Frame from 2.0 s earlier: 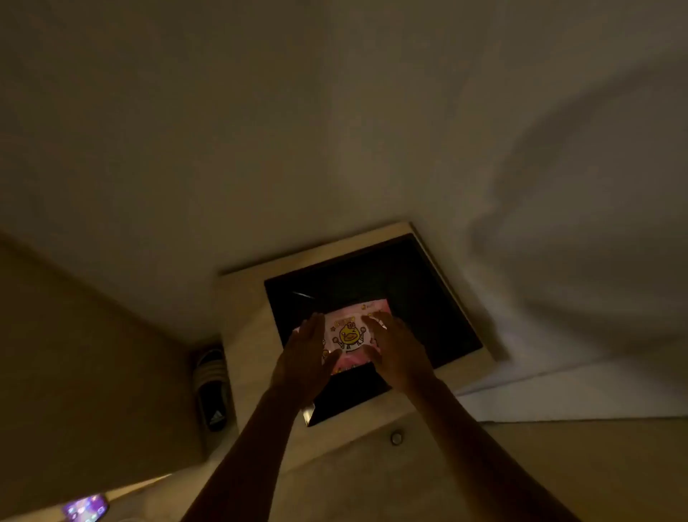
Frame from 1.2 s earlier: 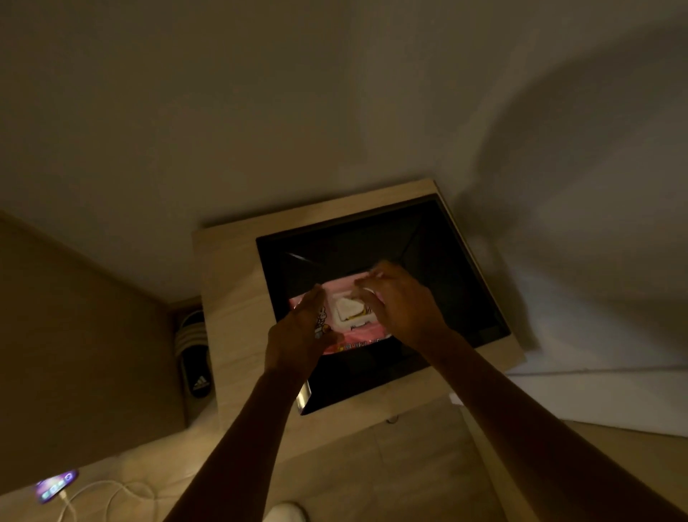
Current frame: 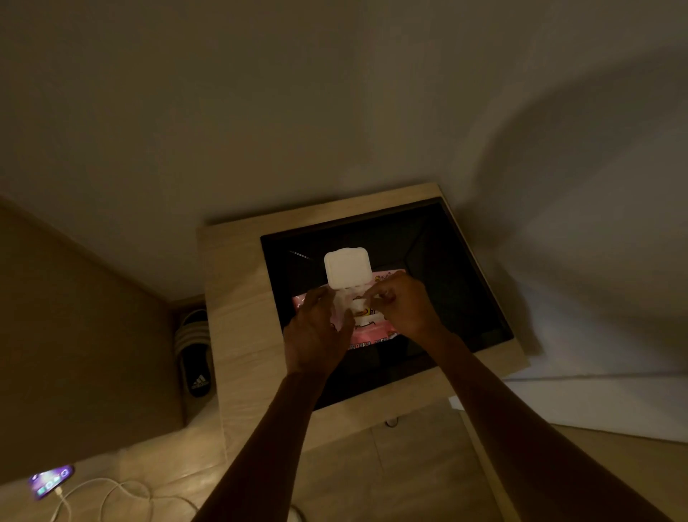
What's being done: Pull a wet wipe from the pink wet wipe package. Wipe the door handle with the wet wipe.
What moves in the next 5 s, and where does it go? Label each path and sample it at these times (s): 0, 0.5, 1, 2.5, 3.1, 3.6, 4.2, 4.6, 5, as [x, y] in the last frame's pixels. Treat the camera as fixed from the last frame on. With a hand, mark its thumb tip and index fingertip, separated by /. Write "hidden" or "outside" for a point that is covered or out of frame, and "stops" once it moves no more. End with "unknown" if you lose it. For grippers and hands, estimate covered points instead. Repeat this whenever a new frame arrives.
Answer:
pink wet wipe package: [353, 311] [351, 314] [369, 314] [389, 316] stops
white wet wipe: [360, 302] [361, 294] [413, 289] hidden hidden hidden hidden hidden hidden
left hand: [352, 311]/[334, 290] [345, 312]/[334, 289] [361, 311]/[351, 283] unknown
right hand: [366, 301]/[364, 296] [380, 285]/[371, 282] [433, 257]/[429, 259] unknown

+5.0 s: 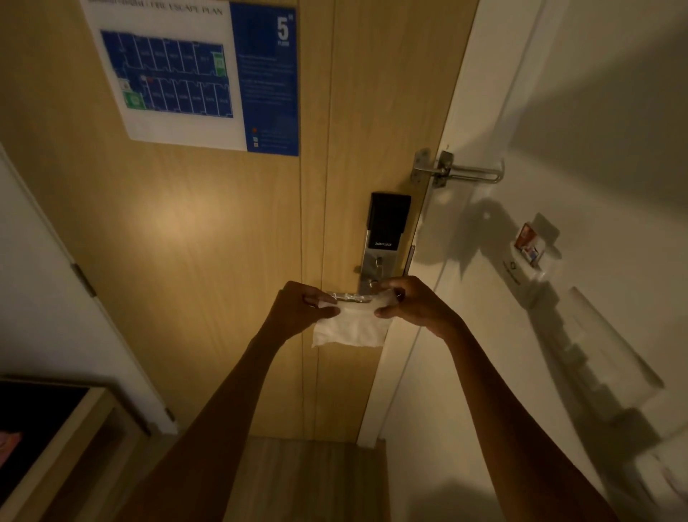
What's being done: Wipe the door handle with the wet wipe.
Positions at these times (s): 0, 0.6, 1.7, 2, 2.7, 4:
left hand: [336, 311]/[333, 299] [336, 305]/[329, 303] [347, 315]/[341, 312] [348, 304]/[352, 311] [342, 315]/[338, 315] [342, 309]/[339, 304]
right hand: [374, 315]/[375, 291] [380, 304]/[386, 300] [376, 312]/[382, 309] [368, 317]/[366, 309] [362, 316]/[361, 309] [365, 310]/[358, 301]

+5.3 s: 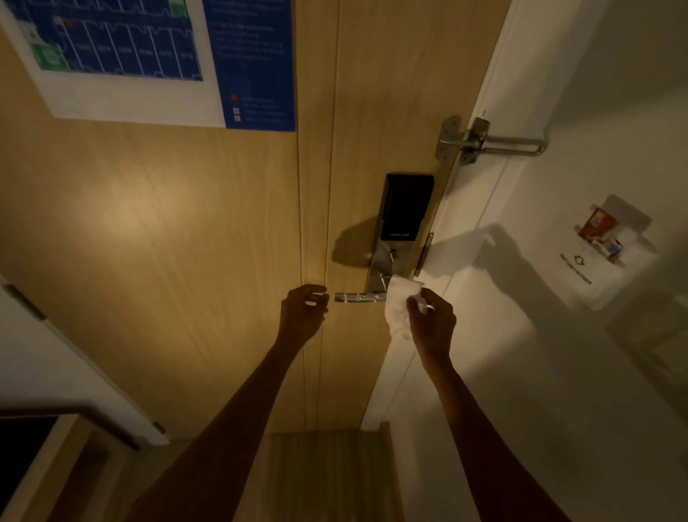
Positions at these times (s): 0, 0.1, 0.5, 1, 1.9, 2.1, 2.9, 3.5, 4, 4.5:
white wet wipe: [401, 306] [405, 298] [385, 298] [381, 306] [379, 309] [374, 307] [381, 308] [379, 307] [374, 309] [355, 312]
right hand: [408, 297]/[412, 294] [414, 291]/[420, 288] [380, 310]/[385, 289] [383, 297]/[387, 287] [379, 295]/[383, 287] [374, 305]/[373, 289] [381, 309]/[379, 288] [383, 310]/[384, 294] [376, 308]/[374, 292] [361, 314]/[362, 288]

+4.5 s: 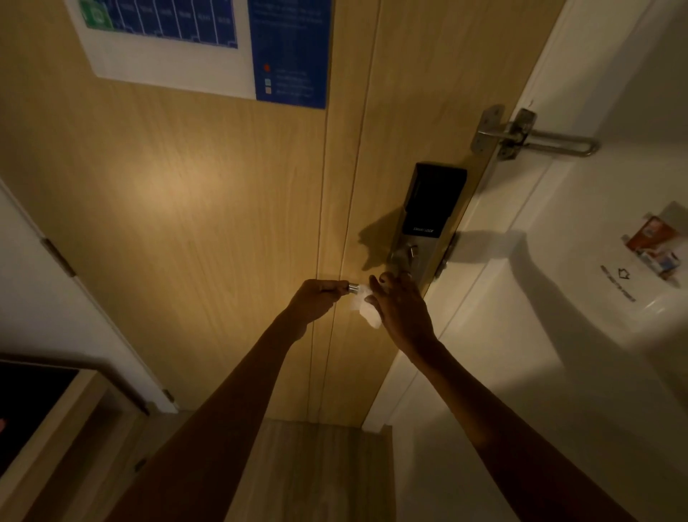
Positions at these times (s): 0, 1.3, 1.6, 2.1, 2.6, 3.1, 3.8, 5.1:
white wet wipe: [368, 307] [376, 300] [367, 301] [384, 301] [376, 303] [401, 291] [401, 291] [359, 296]
right hand: [373, 309]/[377, 282] [382, 302]/[385, 286] [369, 297]/[379, 288] [387, 303]/[393, 291] [376, 305]/[379, 293] [395, 300]/[400, 287] [397, 302]/[402, 284] [357, 296]/[363, 288]

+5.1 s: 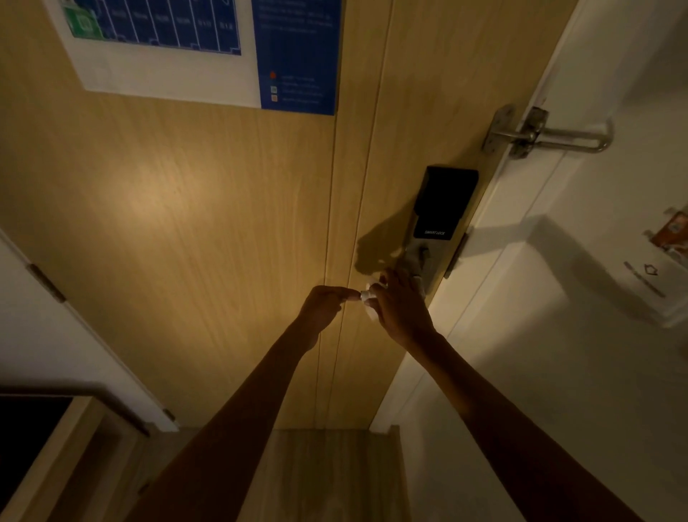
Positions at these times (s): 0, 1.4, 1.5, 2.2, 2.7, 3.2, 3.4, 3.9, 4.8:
white wet wipe: [371, 302] [368, 305] [366, 304] [367, 307] [368, 308] [370, 309] [369, 310] [379, 310] [403, 300]
right hand: [369, 303]/[375, 295] [367, 302]/[366, 291] [365, 302]/[364, 291] [368, 310]/[371, 298] [366, 307]/[372, 298] [369, 304]/[370, 295] [367, 306]/[368, 295] [379, 305]/[384, 297] [406, 315]/[402, 291]

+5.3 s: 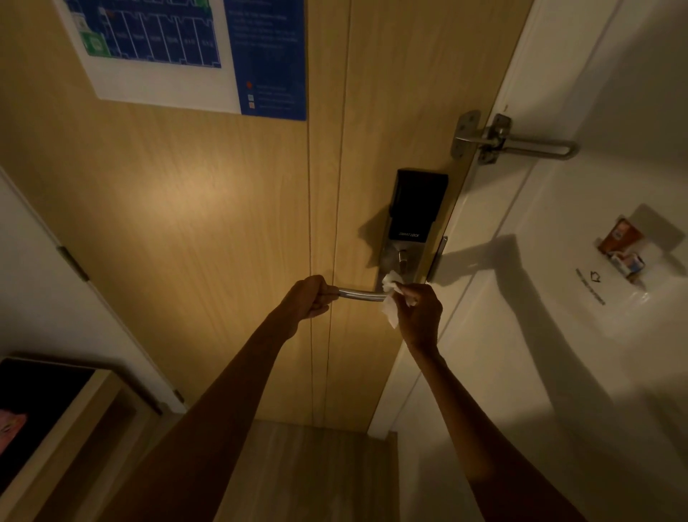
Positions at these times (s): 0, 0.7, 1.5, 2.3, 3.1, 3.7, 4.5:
white wet wipe: [391, 297] [387, 300] [389, 294] [395, 306] [352, 298] [358, 296] [348, 293]
left hand: [325, 290]/[340, 295] [330, 282]/[341, 294] [331, 281]/[339, 292] [325, 274]/[338, 294] [310, 268]/[340, 291] stops
right hand: [390, 291]/[396, 286] [389, 279]/[407, 290] [391, 302]/[394, 287] [393, 304]/[398, 290] [351, 295]/[357, 290] [354, 295]/[358, 282] [347, 300]/[345, 295]

